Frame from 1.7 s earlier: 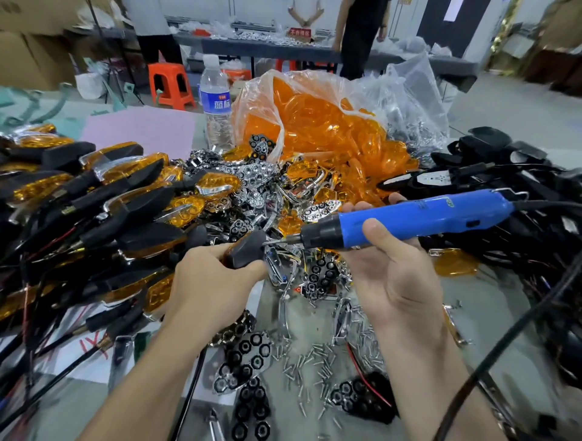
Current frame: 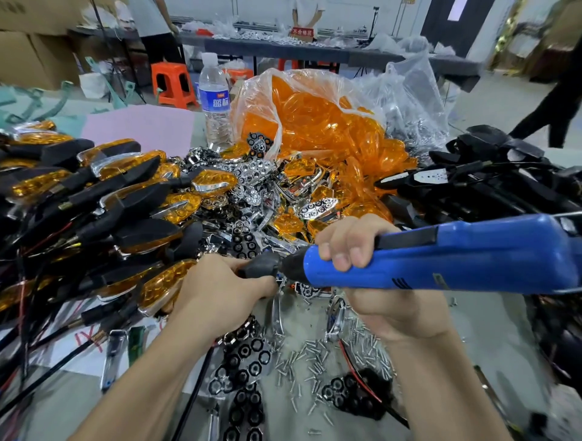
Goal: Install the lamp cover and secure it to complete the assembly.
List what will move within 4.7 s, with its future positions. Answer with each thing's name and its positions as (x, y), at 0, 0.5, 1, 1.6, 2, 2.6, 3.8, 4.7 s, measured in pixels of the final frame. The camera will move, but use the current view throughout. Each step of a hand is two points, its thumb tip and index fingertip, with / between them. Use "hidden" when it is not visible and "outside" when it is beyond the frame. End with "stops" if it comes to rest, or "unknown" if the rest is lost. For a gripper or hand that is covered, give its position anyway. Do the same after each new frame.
blue electric screwdriver: hidden hidden (385, 241) (338, 241) (311, 232) stops
black turn signal lamp with amber cover: (260, 265) (257, 262) (236, 235) (265, 248) (267, 248) (276, 235) (155, 153) (127, 127)
left hand: (275, 283)/(269, 280) (275, 278)/(270, 261) (247, 247)/(250, 249) (266, 262)/(273, 230) (285, 283)/(272, 228) (266, 247)/(260, 221) (76, 213)/(96, 202) (152, 130)/(143, 74)

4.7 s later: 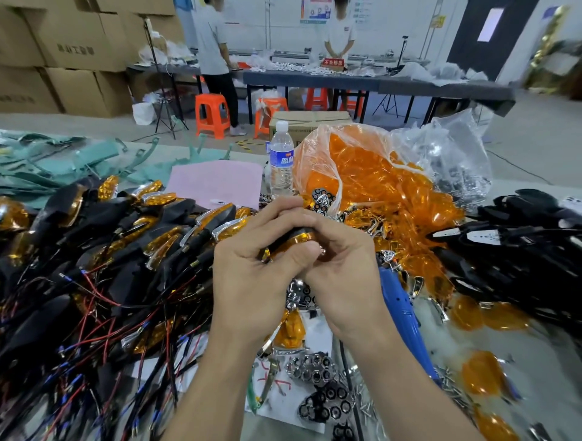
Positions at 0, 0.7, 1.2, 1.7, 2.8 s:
black turn signal lamp with amber cover: (291, 242) (355, 332) (375, 356) (367, 340) (388, 330)
left hand: (314, 249)/(315, 217) (393, 336)/(378, 276) (403, 363)/(390, 352) (397, 328)/(351, 257) (404, 340)/(405, 326)
right hand: (286, 255)/(277, 218) (354, 332)/(341, 320) (367, 385)/(355, 351) (354, 343)/(354, 338) (399, 317)/(372, 303)

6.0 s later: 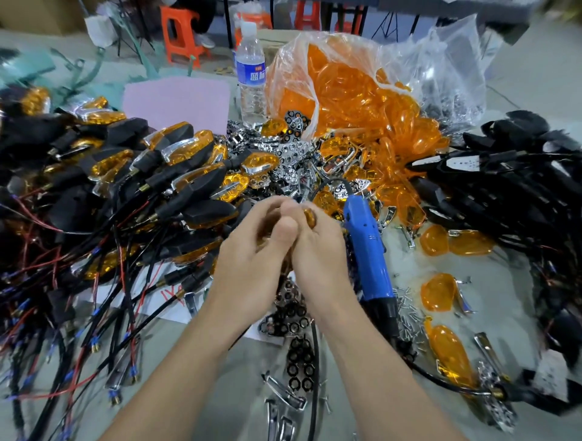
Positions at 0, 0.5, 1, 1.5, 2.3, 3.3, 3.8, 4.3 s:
black turn signal lamp with amber cover: (305, 220) (285, 221) (291, 226) (293, 227) (237, 146) (209, 148) stops
amber lens cover: (252, 254) (252, 254) (252, 254) (252, 254) (252, 254) (261, 271) hidden hidden
left hand: (316, 213)/(312, 205) (274, 232)/(288, 195) (283, 231)/(290, 200) (292, 233)/(308, 214) (216, 217)/(223, 186) (263, 265)/(271, 252) (287, 248)/(291, 237) (298, 231)/(300, 214)
right hand: (283, 203)/(277, 227) (288, 249)/(278, 198) (286, 258)/(285, 210) (285, 254)/(297, 204) (224, 153)/(215, 158) (296, 312)/(278, 264) (298, 293)/(321, 272) (329, 203)/(330, 195)

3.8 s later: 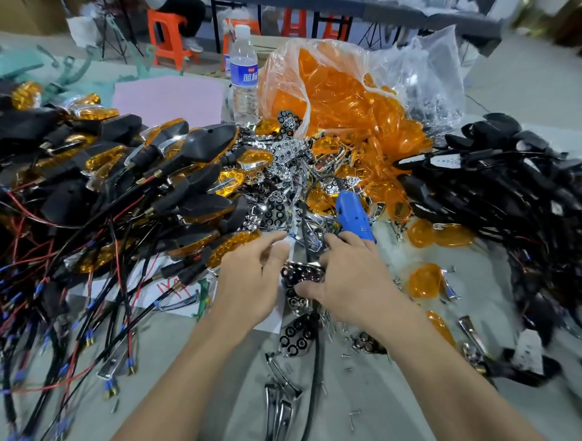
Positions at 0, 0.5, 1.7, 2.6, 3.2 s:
amber lens cover: hidden hidden (285, 225) (305, 229) (309, 246)
chrome trim strip: hidden hidden (317, 241) (324, 225) (320, 232)
left hand: (284, 238)/(288, 229) (294, 224)/(295, 208) (274, 232)/(275, 209) (300, 223)/(293, 194) (312, 234)/(323, 229)
right hand: (294, 283)/(316, 264) (323, 198)/(323, 191) (321, 249)/(314, 244) (331, 221)/(322, 228) (324, 243)/(319, 218)

